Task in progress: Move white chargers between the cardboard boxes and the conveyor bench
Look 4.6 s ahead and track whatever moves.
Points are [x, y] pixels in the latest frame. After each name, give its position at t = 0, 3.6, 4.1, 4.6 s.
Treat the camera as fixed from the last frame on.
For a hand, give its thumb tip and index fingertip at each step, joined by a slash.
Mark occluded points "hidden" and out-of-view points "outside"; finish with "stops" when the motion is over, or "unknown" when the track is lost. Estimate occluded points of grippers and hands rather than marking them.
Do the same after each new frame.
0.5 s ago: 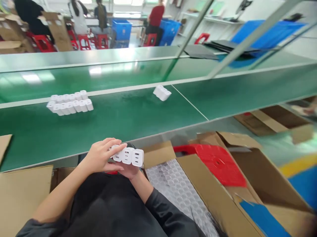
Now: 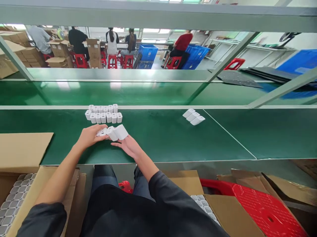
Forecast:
row of white chargers: [112, 133] hidden [97, 122] [97, 122]
row of white chargers: hidden [204, 215] [220, 194] [141, 153]
right hand: [118, 133]/[115, 130] [196, 208]/[211, 229] [207, 184]/[183, 162] [140, 149]/[127, 144]

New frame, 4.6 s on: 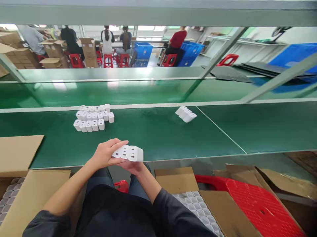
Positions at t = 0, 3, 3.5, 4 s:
row of white chargers: [127, 153] hidden hidden [88, 137]
row of white chargers: hidden outside [208, 229] [113, 145]
right hand: [128, 149]/[117, 145] [196, 234]/outside outside/[212, 209] [125, 144]/[111, 139]

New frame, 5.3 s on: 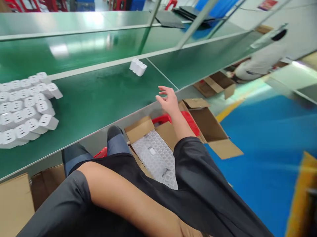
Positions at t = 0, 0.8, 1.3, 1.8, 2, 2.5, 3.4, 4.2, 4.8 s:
row of white chargers: hidden hidden [156, 143] [165, 150] [156, 145] [55, 136] [43, 131] [32, 144] [32, 144]
white charger: hidden hidden hidden hidden hidden hidden outside outside [4, 137]
white charger: hidden hidden hidden hidden hidden hidden hidden [74, 118] [69, 128]
right hand: [156, 97]/[158, 87] [159, 149]/[164, 150] [152, 138]/[161, 144] [173, 146]/[163, 141] [158, 137]/[144, 130] [66, 129]/[56, 127] [60, 128]/[58, 123] [75, 123]/[73, 110] [74, 125]/[68, 119]

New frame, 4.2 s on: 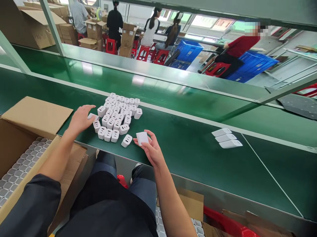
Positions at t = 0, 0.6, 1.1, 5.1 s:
white charger: [93, 118] [98, 117] [102, 111] [102, 111]
white charger: [142, 138] [132, 140] [127, 137] hidden
left hand: [96, 117]/[97, 109] [96, 121]/[101, 113] [93, 115]/[91, 110] [173, 225]/[185, 197]
right hand: [142, 142]/[145, 132] [137, 142]/[136, 135] [130, 143]/[131, 133] [177, 200]/[172, 173]

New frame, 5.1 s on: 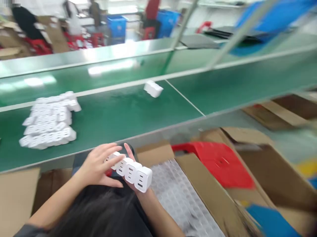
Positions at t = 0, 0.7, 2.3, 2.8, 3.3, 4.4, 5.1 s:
row of white chargers: [129, 170] [70, 145] [65, 145] [65, 145] [69, 145] stops
left hand: [117, 183]/[119, 156] [63, 152]/[62, 140] unknown
right hand: [122, 161]/[119, 143] [67, 147]/[63, 140] [79, 147]/[73, 132] [78, 143]/[74, 129] [80, 141]/[76, 130] [73, 147]/[68, 141] [78, 141]/[71, 136]

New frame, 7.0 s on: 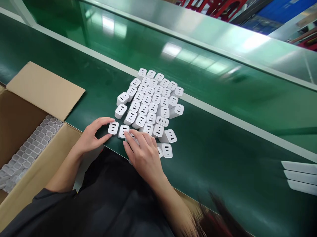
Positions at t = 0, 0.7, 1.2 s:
row of white chargers: [139, 140] [142, 144] [143, 145]
left hand: [111, 134]/[114, 120] [134, 147]/[139, 132] [136, 149]/[143, 134]
right hand: [127, 142]/[124, 133] [161, 156]/[163, 146] [179, 149]/[175, 141]

